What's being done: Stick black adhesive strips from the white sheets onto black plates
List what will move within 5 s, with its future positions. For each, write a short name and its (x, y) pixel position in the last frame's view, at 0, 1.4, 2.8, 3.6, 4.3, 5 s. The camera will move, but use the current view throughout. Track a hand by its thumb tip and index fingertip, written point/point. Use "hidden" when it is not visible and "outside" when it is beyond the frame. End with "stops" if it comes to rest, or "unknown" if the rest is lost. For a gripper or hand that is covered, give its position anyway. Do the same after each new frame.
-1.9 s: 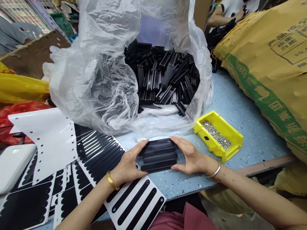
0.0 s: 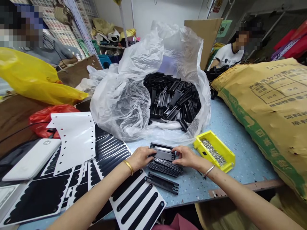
black plastic plate: (163, 183) (163, 183) (167, 177) (165, 170) stops
left hand: (152, 157)/(157, 153) (156, 154)/(154, 146) (153, 170)/(149, 170) (151, 152)/(148, 141) (151, 151)/(152, 143) (150, 150)/(153, 145)
right hand: (173, 162)/(171, 153) (176, 152)/(175, 154) (182, 174)/(185, 184) (187, 153)/(183, 148) (179, 149)/(171, 146) (180, 149)/(173, 148)

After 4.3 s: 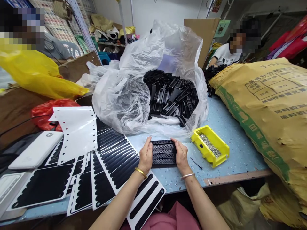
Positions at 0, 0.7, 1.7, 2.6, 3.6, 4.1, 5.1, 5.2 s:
nearly empty white backing sheet: (78, 130) (78, 130) (78, 130) (78, 130) (78, 130) (78, 130) (104, 162) (128, 190)
white sheet of black strips: (126, 168) (126, 168) (126, 168) (127, 174) (127, 174) (123, 174) hidden hidden
left hand: (151, 142)/(152, 137) (150, 141)/(153, 138) (152, 166)/(153, 152) (133, 226)/(137, 223) (129, 222)/(131, 222) (117, 220)/outside (120, 193)/(122, 197) (135, 214)/(132, 219)
right hand: (177, 141)/(170, 139) (178, 141)/(172, 141) (180, 160)/(175, 153) (164, 208)/(160, 211) (143, 217)/(141, 218) (149, 218)/(146, 221) (122, 167)/(120, 175) (114, 175)/(117, 178)

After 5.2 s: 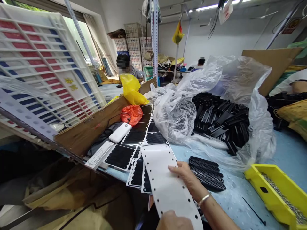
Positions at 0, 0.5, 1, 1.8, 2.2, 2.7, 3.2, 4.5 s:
nearly empty white backing sheet: (170, 187) (173, 204) (178, 209) (171, 203) (168, 196) (173, 196) stops
black adhesive strip: hidden hidden (175, 164) (211, 165) (230, 191) (215, 185) (217, 184) (209, 178)
left hand: (181, 210)/(177, 213) (156, 166)/(158, 166) (166, 167)/(165, 165) (160, 154)/(160, 156) (168, 148)/(165, 148) (204, 182)/(199, 183) (203, 182)/(200, 180) (195, 179)/(195, 175)
right hand: (170, 165)/(168, 170) (185, 208)/(176, 197) (185, 182)/(181, 180) (227, 169)/(222, 168) (250, 191)/(244, 191) (230, 188)/(226, 180) (234, 188)/(236, 194) (225, 179)/(228, 186)

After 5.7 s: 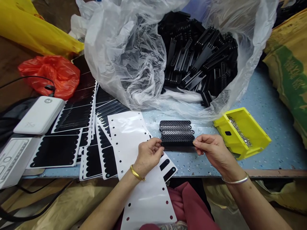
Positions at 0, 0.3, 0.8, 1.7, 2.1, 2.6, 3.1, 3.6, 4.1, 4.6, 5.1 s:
left hand: (164, 148)/(164, 144) (164, 147)/(164, 144) (162, 142)/(164, 145) stops
right hand: (192, 142)/(196, 146) (191, 142)/(196, 146) (191, 141)/(195, 145) (191, 141)/(196, 146) (191, 141)/(195, 146) (192, 141)/(195, 145) (192, 141)/(194, 146) (192, 140)/(193, 144) (191, 141)/(194, 144) (191, 141)/(193, 139) (186, 140)/(192, 141)

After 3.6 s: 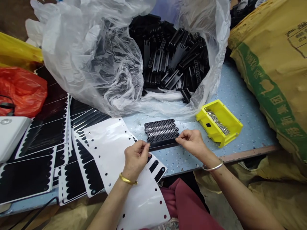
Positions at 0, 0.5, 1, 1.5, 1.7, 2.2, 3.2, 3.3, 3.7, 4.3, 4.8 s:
black plastic plate: (163, 140) (163, 140) (163, 140) (163, 140) (163, 140) (163, 140) (164, 147) (163, 147) (161, 148) (164, 147) (163, 149)
nearly empty white backing sheet: (126, 174) (126, 174) (126, 174) (126, 174) (126, 174) (126, 174) (126, 174) (126, 174) (126, 174) (126, 174) (121, 200)
left hand: (150, 145)/(150, 149) (150, 145)/(150, 148) (150, 144)/(150, 149) (150, 144)/(150, 148) (150, 145)/(150, 148) (149, 144)/(150, 148) (151, 164)/(162, 149) (144, 164)/(153, 150) (149, 146)/(147, 152) (150, 145)/(149, 151) (91, 170)/(94, 169)
right hand: (177, 138)/(179, 142) (177, 139)/(180, 142) (176, 139)/(178, 137) (171, 139)/(178, 139) (165, 141)/(176, 140) (180, 134)/(180, 144) (174, 140)/(175, 145) (174, 140)/(175, 146) (171, 140)/(177, 147) (184, 136)/(181, 139) (151, 200)/(158, 201)

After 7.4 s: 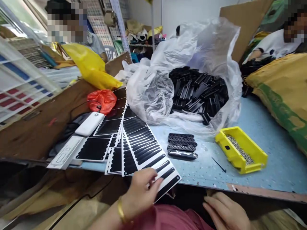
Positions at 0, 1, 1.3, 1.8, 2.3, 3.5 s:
black adhesive strip: (167, 187) (164, 185) (164, 182) (210, 160) (197, 142) (180, 143)
left hand: (160, 177)/(159, 184) (155, 196)/(158, 199) (156, 193)/(158, 197) (154, 192)/(150, 202) (167, 152)/(166, 150) (169, 147)/(171, 145)
right hand: (210, 204)/(203, 202) (155, 199)/(157, 200) (160, 190)/(159, 199) (220, 166)/(219, 161) (211, 149)/(212, 145) (191, 144)/(193, 143)

